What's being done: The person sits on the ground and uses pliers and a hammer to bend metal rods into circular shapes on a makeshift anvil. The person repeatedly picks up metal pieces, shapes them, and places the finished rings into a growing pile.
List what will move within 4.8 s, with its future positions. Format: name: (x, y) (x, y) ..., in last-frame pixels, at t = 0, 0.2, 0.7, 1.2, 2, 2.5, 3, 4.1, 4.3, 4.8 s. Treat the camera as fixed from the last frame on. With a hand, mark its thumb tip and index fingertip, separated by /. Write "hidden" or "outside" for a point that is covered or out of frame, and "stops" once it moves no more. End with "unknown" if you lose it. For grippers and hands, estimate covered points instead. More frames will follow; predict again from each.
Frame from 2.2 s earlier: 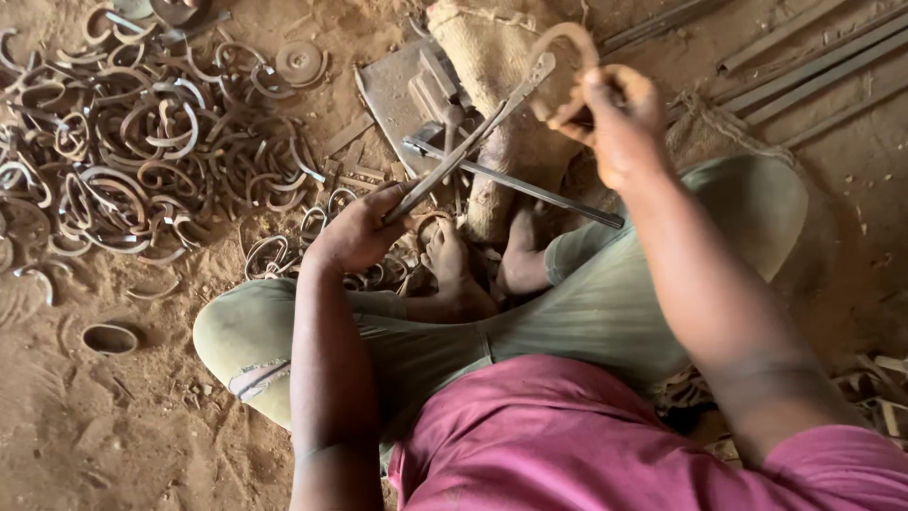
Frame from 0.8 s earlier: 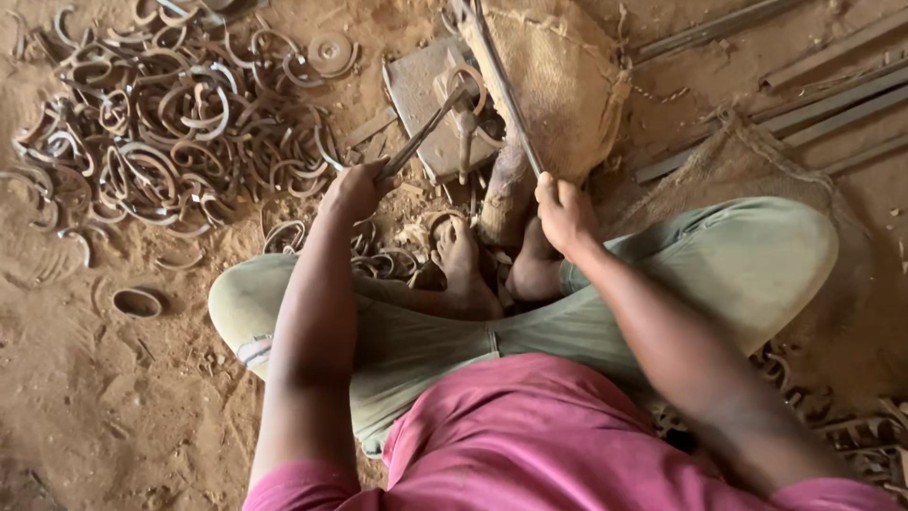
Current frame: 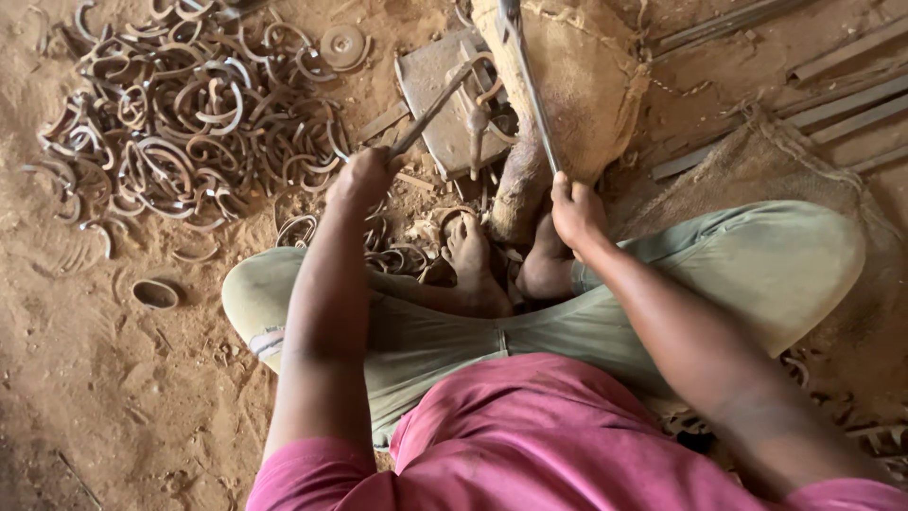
long metal tongs: (426, 118) (422, 120) (431, 131) (435, 128) (446, 124) (450, 123) (451, 123) (447, 123) (446, 124) (446, 134)
metal-handled hammer: (536, 106) (558, 98) (538, 108) (525, 125) (524, 122) (522, 125) (524, 124) (533, 117) (536, 111) (517, 144)
left hand: (406, 157)/(395, 162) (404, 156)/(387, 163) (411, 178)/(400, 176) (417, 175)/(404, 185) (429, 159)/(412, 184) (433, 160)/(419, 186) (438, 162)/(424, 190) (439, 158)/(423, 188) (437, 159)/(419, 188) (444, 182)/(430, 158)
right hand: (560, 176)/(561, 196) (568, 163)/(570, 186) (561, 169)/(559, 205) (550, 179)/(555, 203) (547, 179)/(554, 200) (546, 181)/(551, 202) (547, 180)/(553, 201) (554, 172)/(556, 198) (558, 170)/(561, 194) (542, 199)/(544, 226)

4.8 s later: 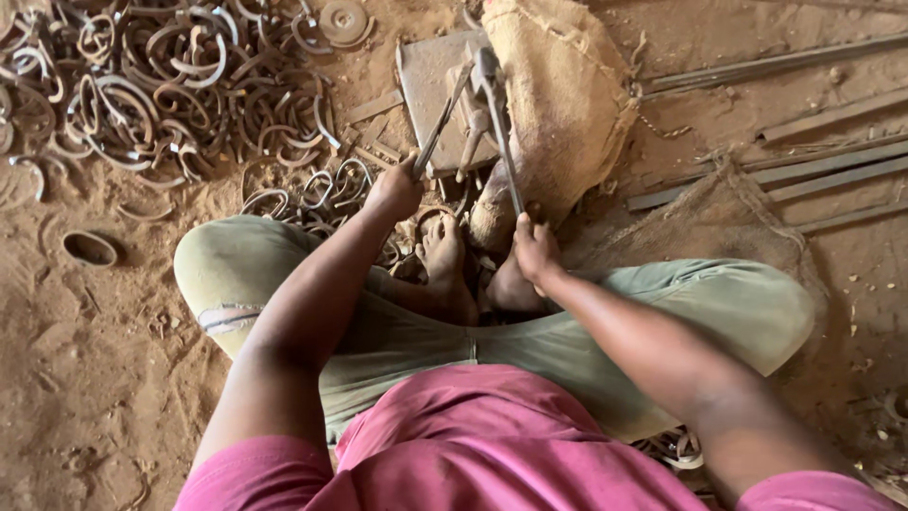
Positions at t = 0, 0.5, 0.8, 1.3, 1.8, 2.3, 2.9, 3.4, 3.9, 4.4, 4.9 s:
long metal tongs: (436, 133) (444, 135) (439, 129) (437, 135) (441, 133) (415, 125) (427, 124) (431, 123) (443, 122) stops
metal-handled hammer: (505, 156) (522, 144) (503, 167) (512, 163) (519, 149) (521, 149) (527, 140) (513, 161) (542, 159) (537, 169) (526, 145)
left hand: (426, 181)/(416, 155) (428, 185)/(417, 155) (430, 176)/(415, 152) (426, 183)/(412, 159) (430, 172)/(418, 175) (403, 165)/(393, 136) (411, 162)/(399, 172) (418, 165)/(411, 135) (425, 146)/(408, 160) (435, 150)/(418, 176) (430, 151)/(409, 172)
right hand: (520, 214)/(517, 240) (532, 203)/(526, 236) (519, 230)/(517, 258) (523, 224)/(520, 255) (527, 207)/(522, 238) (529, 205)/(523, 236) (536, 201)/(530, 234) (530, 206)/(531, 236) (552, 209)/(541, 239) (543, 213)/(541, 244) (540, 199)/(531, 226)

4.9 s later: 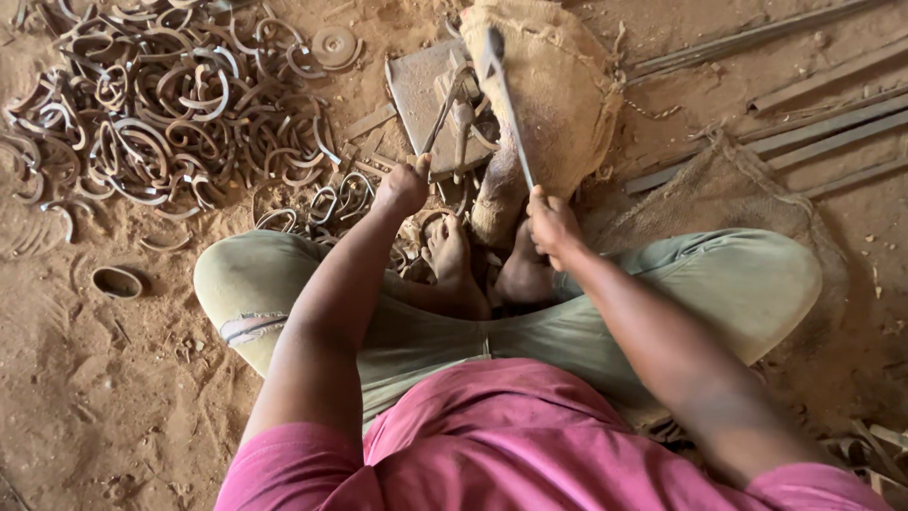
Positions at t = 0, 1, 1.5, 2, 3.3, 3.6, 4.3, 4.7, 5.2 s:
long metal tongs: (437, 128) (441, 127) (442, 124) (438, 121) (432, 124) (428, 129) (434, 125) (418, 129) (301, 115)
metal-handled hammer: (516, 136) (505, 133) (506, 129) (517, 120) (521, 118) (510, 119) (509, 126) (520, 126) (525, 118)
curved rusty metal ring: (470, 85) (472, 87) (471, 80) (474, 79) (473, 78) (471, 81) (471, 81) (439, 90) hidden
left hand: (426, 154)/(409, 177) (434, 153)/(415, 180) (437, 152)/(421, 186) (435, 157)/(419, 179) (424, 150)/(405, 178) (418, 166)/(405, 175) (432, 150)/(414, 176) (419, 154)/(405, 179) (330, 108)/(316, 112)
right hand: (537, 186)/(531, 214) (525, 185)/(534, 202) (523, 180)/(533, 203) (535, 176)/(540, 199) (536, 170)/(537, 203) (532, 174)/(540, 191) (527, 177)/(539, 198) (535, 173)/(531, 198) (538, 162)/(541, 187)

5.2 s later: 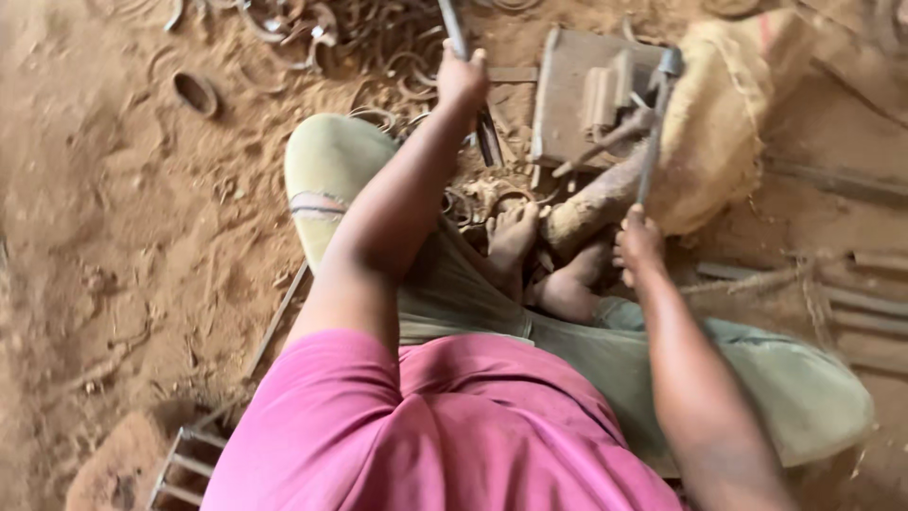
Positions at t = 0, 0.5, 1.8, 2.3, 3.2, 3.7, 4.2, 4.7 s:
long metal tongs: (457, 35) (552, 158) (556, 168) stops
metal-handled hammer: (651, 156) (679, 217) (637, 233) stops
left hand: (487, 45)/(469, 41) (552, 188)/(544, 164) (438, 123)/(428, 116) (455, 133)/(445, 123) (481, 176)/(478, 160) (514, 157)/(511, 152) (574, 238)/(572, 228) (537, 195)/(501, 195)
right hand: (638, 203)/(626, 227) (701, 289)/(699, 296) (644, 289)/(677, 300) (643, 289)/(678, 301) (643, 287)/(680, 291) (642, 286)/(676, 293) (619, 241)/(614, 229) (672, 252)/(664, 240)

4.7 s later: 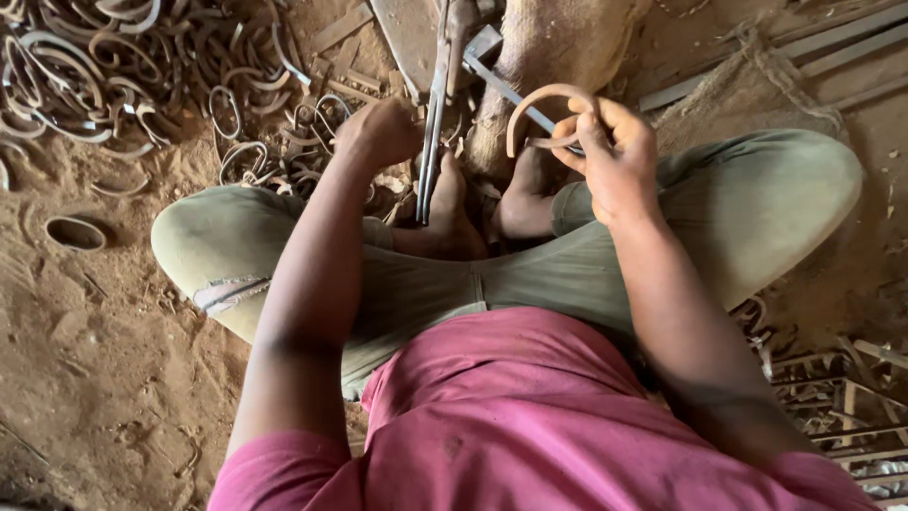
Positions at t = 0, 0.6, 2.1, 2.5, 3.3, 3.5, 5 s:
long metal tongs: (437, 92) (408, 47) outside (414, 45) (413, 25) (408, 35) (419, 44)
metal-handled hammer: (543, 122) (543, 122) (530, 112) (629, 52) (564, 56) (516, 69) outside
curved rusty metal ring: (550, 114) (568, 87) outside (484, 9) outside hidden outside
left hand: (436, 129)/(404, 150) (408, 97)/(412, 122) (342, 37)/(326, 45) (402, 70)/(379, 82) (394, 64)/(377, 93) (397, 65)/(376, 90) (413, 82)/(393, 112)
right hand: (583, 115)/(571, 105) (606, 93)/(591, 85) (551, 164)/(560, 150) (644, 139)/(629, 136) (566, 89)/(552, 123) (536, 98)/(536, 132) outside/(515, 14)

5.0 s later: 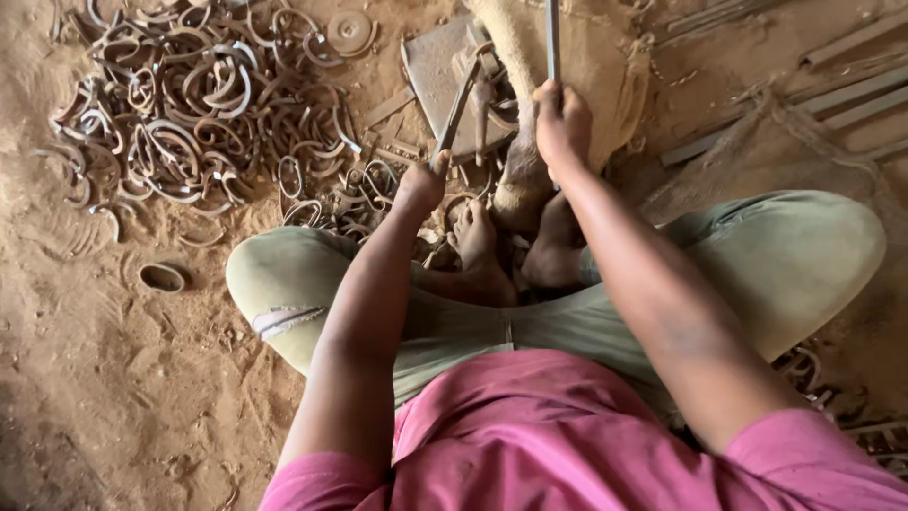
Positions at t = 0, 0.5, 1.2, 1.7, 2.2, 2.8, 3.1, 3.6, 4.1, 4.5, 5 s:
metal-handled hammer: (553, 57) (522, 110) (531, 111) (531, 111) (531, 110) (531, 107) (533, 109) (537, 99) (535, 102) (533, 104) (531, 96)
right hand: (547, 72)/(535, 91) (548, 158)/(556, 178) (553, 155)/(559, 179) (553, 156)/(559, 181) (553, 158)/(559, 185) (552, 157)/(560, 183) (552, 155)/(560, 182) (557, 150)/(562, 179) (558, 152)/(567, 178) (553, 156)/(562, 182) (551, 152)/(560, 179)

